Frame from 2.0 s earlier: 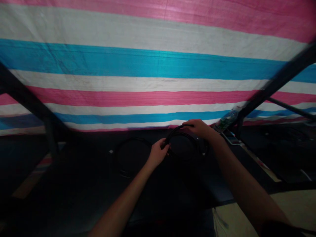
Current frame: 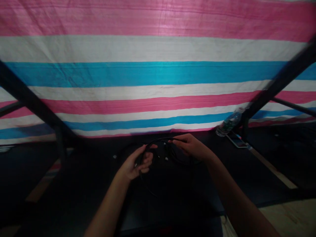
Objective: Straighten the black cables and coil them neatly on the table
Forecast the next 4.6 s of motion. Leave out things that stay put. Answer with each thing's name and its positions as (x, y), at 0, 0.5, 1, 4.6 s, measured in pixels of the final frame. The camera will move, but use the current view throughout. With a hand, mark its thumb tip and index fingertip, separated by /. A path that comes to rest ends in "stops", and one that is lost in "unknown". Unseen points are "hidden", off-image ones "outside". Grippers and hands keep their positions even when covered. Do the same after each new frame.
black HDMI cable: (159, 144) (152, 146) (164, 137) (150, 133)
left hand: (145, 145)/(155, 148) (143, 154)/(155, 151) (167, 136)/(162, 137) (124, 127)/(124, 132)
right hand: (172, 143)/(170, 146) (169, 144)/(170, 144) (166, 133)/(170, 136) (179, 132)/(175, 134)

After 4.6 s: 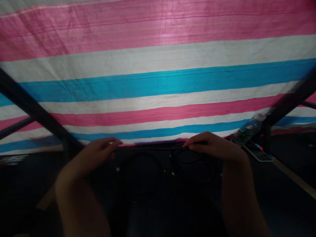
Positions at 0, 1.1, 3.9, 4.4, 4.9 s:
black HDMI cable: (153, 148) (138, 152) (148, 154) (155, 147) (160, 146)
right hand: (186, 148)/(182, 150) (192, 150)/(194, 155) (215, 143)/(212, 149) (224, 140)/(223, 146) (203, 142)/(207, 151)

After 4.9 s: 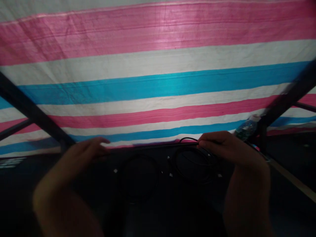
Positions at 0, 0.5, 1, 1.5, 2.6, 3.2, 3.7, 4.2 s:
black HDMI cable: (156, 147) (173, 148) (151, 145) (168, 142) (146, 125) (148, 144) (141, 144) (142, 138)
right hand: (197, 143)/(201, 152) (174, 151)/(178, 158) (194, 148)/(201, 156) (186, 143)/(192, 155) (172, 146)/(167, 145) (171, 153)/(166, 159) (188, 143)/(186, 153) (203, 139)/(198, 148)

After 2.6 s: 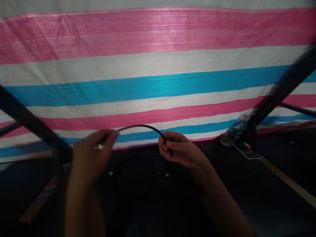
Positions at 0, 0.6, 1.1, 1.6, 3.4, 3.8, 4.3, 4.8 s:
black HDMI cable: (141, 126) (142, 144) (135, 144) (137, 139) (155, 143) (154, 140) (160, 74) (174, 94)
left hand: (116, 135)/(116, 134) (125, 134)/(116, 151) unknown
right hand: (166, 146)/(161, 145) (165, 153)/(161, 158) (181, 143)/(180, 153) (196, 139)/(192, 147) (209, 119)/(209, 122) (219, 111)/(219, 115) (185, 144)/(184, 145) (176, 152)/(172, 152)

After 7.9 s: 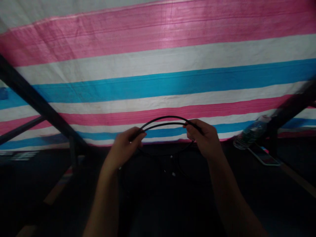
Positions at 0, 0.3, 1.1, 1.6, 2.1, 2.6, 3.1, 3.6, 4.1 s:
black HDMI cable: (167, 125) (159, 123) (172, 121) (172, 118) (171, 118) (172, 117) (170, 115) (155, 124) (149, 131)
left hand: (147, 135)/(146, 137) (138, 128)/(141, 133) (148, 145)/(147, 147) (141, 131)/(135, 142) (143, 127)/(143, 133) (143, 144)/(139, 156) (151, 127)/(153, 136) (116, 121)/(132, 132) (117, 118)/(132, 132)
right hand: (184, 126)/(181, 128) (180, 132)/(179, 139) (199, 115)/(195, 121) (200, 115)/(196, 121) (199, 116)/(193, 123) (200, 115)/(195, 122) (195, 122)/(192, 127) (176, 136)/(176, 141) (169, 132)/(171, 131)

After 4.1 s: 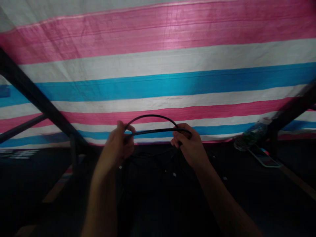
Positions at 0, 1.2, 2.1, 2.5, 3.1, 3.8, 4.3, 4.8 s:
black HDMI cable: (152, 131) (165, 159) (163, 155) (167, 141) (164, 128) (168, 136) (164, 135) (169, 136)
left hand: (121, 118)/(135, 132) (155, 132)/(158, 127) (162, 153)/(165, 156) (154, 152)/(154, 151) (145, 124)/(140, 124) (150, 137)/(147, 144) (146, 126)/(144, 128) (145, 132)/(137, 147)
right hand: (172, 132)/(174, 131) (151, 162)/(147, 166) (164, 153)/(159, 140) (178, 137)/(178, 142) (187, 131)/(180, 133) (186, 129)/(185, 130) (186, 132)/(177, 125) (186, 130)/(192, 138)

